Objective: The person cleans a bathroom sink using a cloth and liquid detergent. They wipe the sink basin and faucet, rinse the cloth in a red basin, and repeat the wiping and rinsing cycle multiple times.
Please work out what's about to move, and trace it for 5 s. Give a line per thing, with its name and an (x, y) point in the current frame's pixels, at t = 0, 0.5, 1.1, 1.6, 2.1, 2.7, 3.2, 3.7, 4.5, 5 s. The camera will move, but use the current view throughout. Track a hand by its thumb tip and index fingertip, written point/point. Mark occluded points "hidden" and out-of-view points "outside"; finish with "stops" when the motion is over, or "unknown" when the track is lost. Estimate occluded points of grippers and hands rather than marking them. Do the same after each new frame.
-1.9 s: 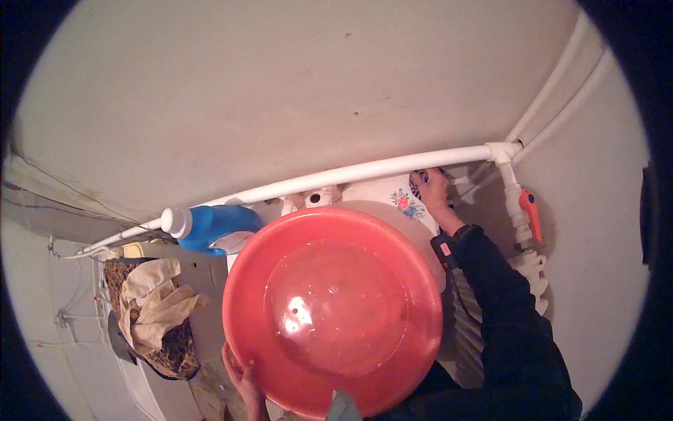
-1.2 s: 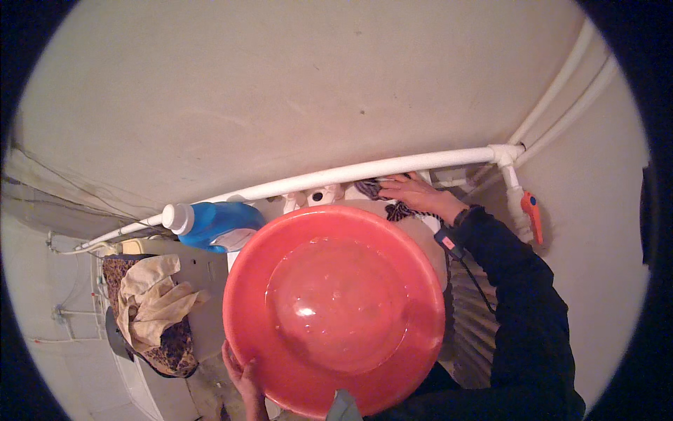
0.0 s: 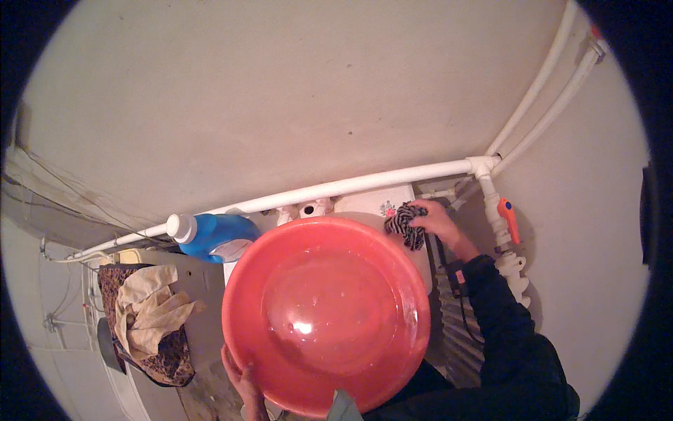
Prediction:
black-and-white striped cloth: (406, 223) (392, 201) (396, 223) (378, 211) (358, 212) (360, 209) (365, 217) (419, 255) (409, 244) (417, 258)
right hand: (413, 220)/(411, 203) (402, 204)/(394, 195) (405, 226)/(395, 219) (384, 210)/(373, 202) (359, 215)/(346, 212) (367, 214)/(355, 207) (379, 224)/(363, 220) (417, 270)/(408, 259) (414, 254)/(414, 237) (411, 276)/(410, 263)

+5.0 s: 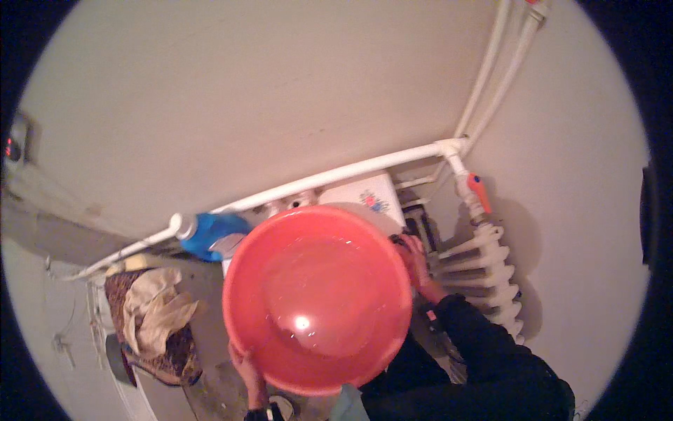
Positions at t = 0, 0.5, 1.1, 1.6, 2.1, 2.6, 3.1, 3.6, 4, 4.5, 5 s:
red plastic basin: (318, 300) (313, 303) (300, 315) (283, 344) (263, 409) outside outside outside outside stops
black-and-white striped cloth: (401, 241) (434, 255) (394, 220) (372, 237) (300, 318) (258, 355) (249, 375) (231, 365) (253, 373) (270, 385) (262, 390)
left hand: (252, 349)/(237, 335) (260, 340)/(244, 326) (266, 333)/(245, 323) (259, 360)/(237, 350) (253, 420)/(234, 418) outside outside outside outside outside outside
right hand: (397, 259)/(394, 246) (432, 250)/(427, 239) (396, 219)/(383, 206) (376, 241)/(357, 225) (307, 323)/(288, 310) (260, 358)/(250, 352) (250, 378)/(243, 372) (231, 367)/(226, 364) (252, 376)/(247, 368) (269, 387)/(264, 380) (262, 392)/(256, 386)

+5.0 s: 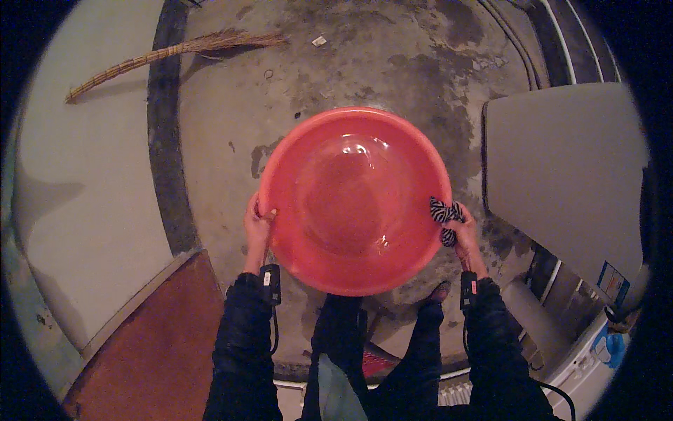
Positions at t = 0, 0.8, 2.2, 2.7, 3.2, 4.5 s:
black-and-white striped cloth: (446, 218) (454, 267) (545, 353) (555, 341) (575, 312) (517, 379)
left hand: (275, 209)/(263, 190) (262, 216)/(244, 204) (445, 317)/(444, 290) (455, 349)/(458, 327) (427, 360)/(427, 340) (548, 307)/(554, 297)
right hand: (445, 224)/(449, 201) (453, 271)/(459, 251) (543, 353)/(551, 350) (551, 345)/(556, 343) (573, 314)/(576, 314) (515, 381)/(519, 379)

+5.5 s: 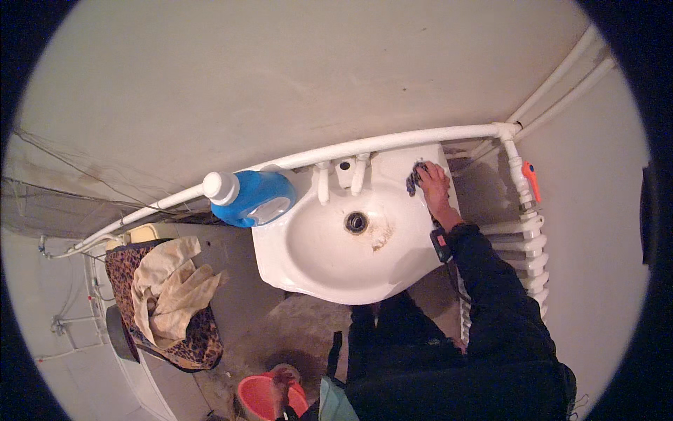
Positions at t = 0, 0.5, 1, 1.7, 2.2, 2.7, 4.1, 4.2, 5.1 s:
black-and-white striped cloth: (415, 177) (381, 199) (397, 163) (388, 185) (379, 175) (376, 176) (448, 243) (450, 240) (459, 264)
blue detergent bottle with white cap: (252, 197) (252, 197) (252, 197) (252, 197) (252, 197) (252, 197) (252, 197) (252, 197) (260, 220)
left hand: (289, 378)/(285, 367) (297, 364)/(295, 356) (298, 365)/(299, 359) (305, 365)/(302, 357) (308, 362)/(304, 354) (309, 355)/(307, 349) (253, 296)/(244, 286) (242, 278)/(228, 266) (262, 247)/(240, 222)
right hand: (419, 185)/(418, 169) (392, 201)/(384, 191) (400, 170)/(398, 153) (388, 179)/(383, 170) (388, 172)/(384, 165) (384, 175)/(380, 166) (461, 242)/(454, 237) (464, 241)/(457, 235) (470, 270)/(468, 260)

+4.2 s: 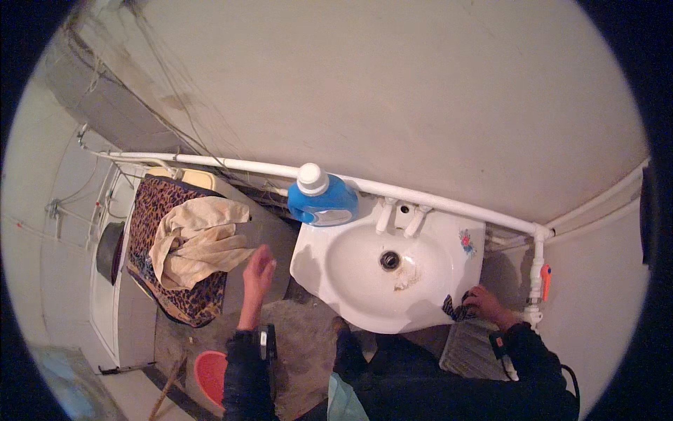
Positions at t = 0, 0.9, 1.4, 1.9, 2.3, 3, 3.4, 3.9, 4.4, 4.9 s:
black-and-white striped cloth: (459, 307) (457, 331) (464, 338) (460, 353) (460, 361) (462, 315) (355, 260) (330, 234) (332, 205) (326, 197)
blue detergent bottle with white cap: (323, 199) (319, 222) (385, 276) (481, 234) (488, 239) (480, 229) stops
left hand: (274, 263)/(266, 247) (309, 245)/(299, 215) (362, 291)/(365, 252) (459, 253)/(469, 218) (467, 252)/(480, 220) (422, 287)/(431, 261) (366, 269)/(362, 250) (333, 247)/(331, 227) (328, 206)/(327, 200) (322, 204)/(319, 197)
right hand: (469, 313)/(465, 306) (463, 339)/(466, 330) (465, 345)/(467, 336) (463, 360)/(464, 352) (462, 367)/(464, 357) (467, 323)/(469, 312) (388, 295)/(387, 265) (458, 308)/(460, 295) stops

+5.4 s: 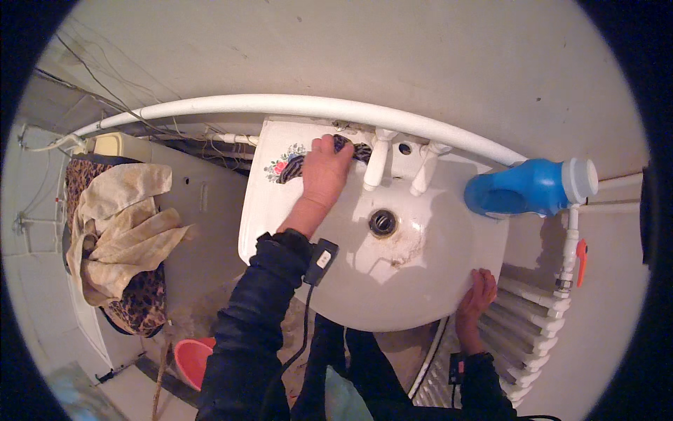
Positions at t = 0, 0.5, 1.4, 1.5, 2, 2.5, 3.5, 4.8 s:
left hand: (340, 155)/(340, 148) (350, 167)/(351, 152) (358, 138)/(358, 130) (356, 142)/(356, 134) (353, 151)/(352, 144) (334, 171)/(331, 162) (363, 152)/(368, 144) (362, 145)/(364, 137)

